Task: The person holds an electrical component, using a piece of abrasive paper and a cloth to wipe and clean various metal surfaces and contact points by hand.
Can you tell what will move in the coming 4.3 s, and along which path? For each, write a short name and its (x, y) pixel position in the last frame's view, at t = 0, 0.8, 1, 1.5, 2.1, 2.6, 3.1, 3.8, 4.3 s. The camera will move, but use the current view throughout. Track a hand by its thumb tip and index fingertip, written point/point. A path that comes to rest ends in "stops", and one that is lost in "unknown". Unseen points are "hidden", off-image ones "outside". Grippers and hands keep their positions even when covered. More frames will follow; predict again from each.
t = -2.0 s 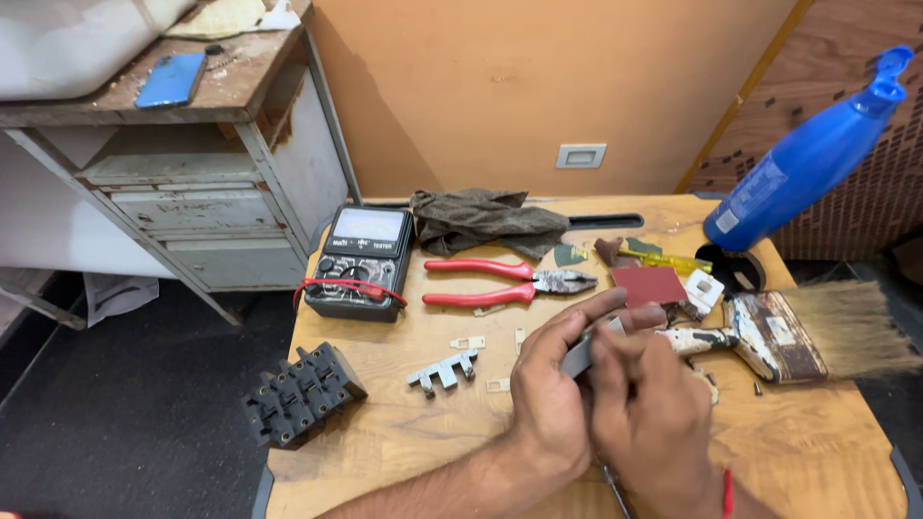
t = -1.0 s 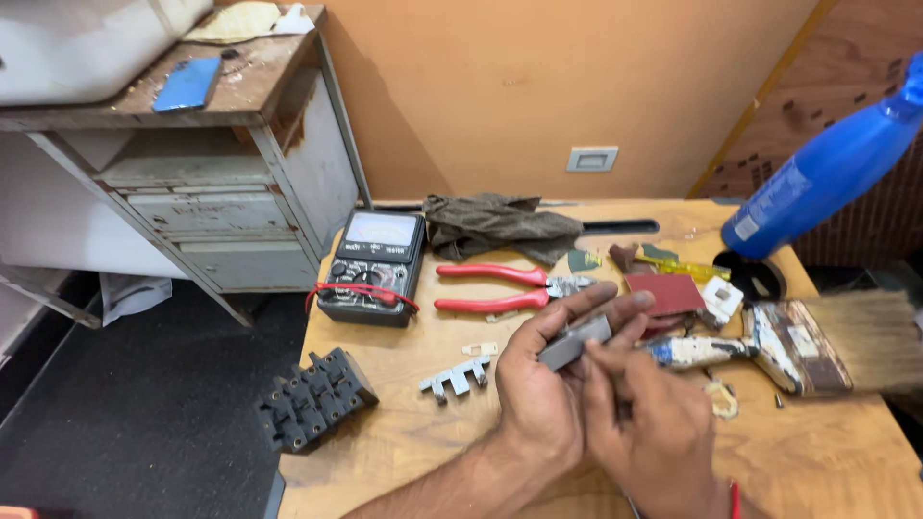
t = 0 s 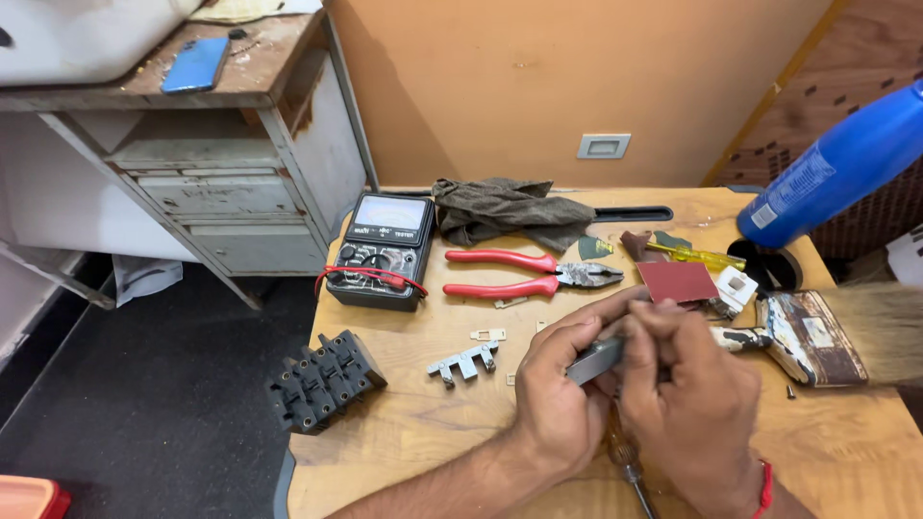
grey rectangular metal core piece: (594, 362) (558, 331) (562, 332) (563, 337) (558, 326) (552, 329) (554, 331) stops
folded dark red abrasive paper strip: hidden (647, 318) (629, 323) (579, 316) hidden hidden hidden hidden hidden
left hand: (580, 322)/(640, 296) (536, 288)/(581, 285) (541, 289)/(583, 286) (545, 307)/(583, 279) (545, 301)/(576, 262) (541, 303)/(582, 264) (540, 307)/(585, 265) (510, 272)/(610, 275) (506, 271)/(608, 270)
right hand: (634, 321)/(646, 315) (679, 345)/(680, 325) (665, 363)/(660, 337) (610, 351)/(608, 324) (588, 351)/(581, 308) (584, 341)/(574, 304) (591, 335)/(579, 295) (596, 342)/(578, 302) (581, 355)/(562, 312)

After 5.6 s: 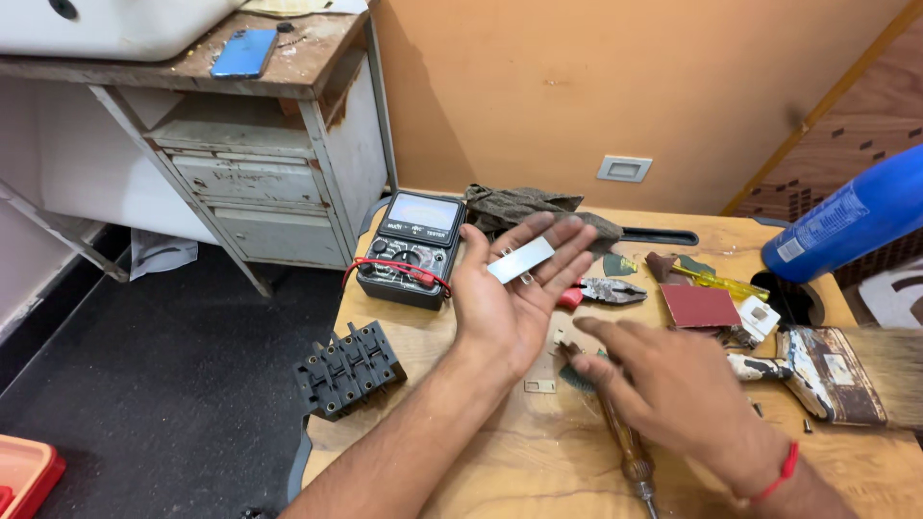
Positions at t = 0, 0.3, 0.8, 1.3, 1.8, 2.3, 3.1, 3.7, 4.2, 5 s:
grey rectangular metal core piece: (521, 261) (516, 261) (529, 269) (543, 278) (551, 286) (559, 293) (539, 288) (590, 276) (546, 320) (542, 410)
folded dark red abrasive paper strip: (568, 352) (568, 352) (568, 352) (568, 352) (568, 352) (568, 352) (568, 352) (568, 352) (570, 366) (606, 366)
dark grey-brown cloth: (528, 208) (538, 210) (532, 222) (549, 220) (502, 289) (535, 219) (573, 265) stops
left hand: (458, 225)/(546, 219) (457, 222)/(540, 220) (502, 240)/(543, 221) (513, 236)/(556, 233) (524, 260)/(558, 241) (493, 248)/(568, 241) (484, 289)/(554, 210) (614, 295)/(586, 209) (543, 336)/(541, 312) (543, 447)/(533, 400)
right hand: (594, 353)/(589, 319) (588, 253)/(586, 203) (504, 291)/(501, 273) (573, 183)/(588, 194) (514, 292)/(501, 255) (558, 202)/(579, 221) (616, 226)/(606, 239) (625, 265)/(608, 257) (570, 367)/(597, 352) (623, 371)/(600, 352)

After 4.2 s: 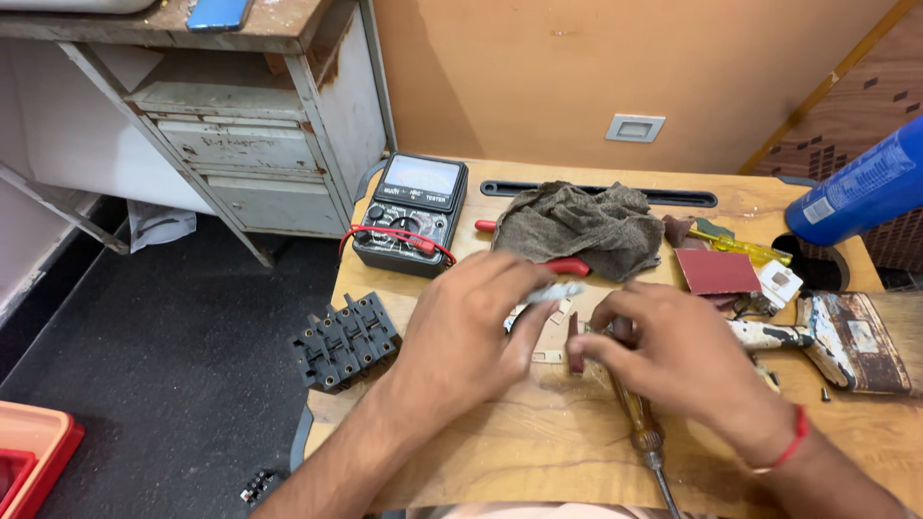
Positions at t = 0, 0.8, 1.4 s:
grey rectangular metal core piece: (549, 294) (545, 387) (556, 389)
folded dark red abrasive paper strip: (575, 343) (614, 343) (608, 360)
left hand: (546, 311)/(543, 286) (546, 425)/(536, 377) (609, 334)/(602, 331)
right hand: (574, 342)/(603, 326) (631, 346)/(606, 326) (616, 364)/(618, 336)

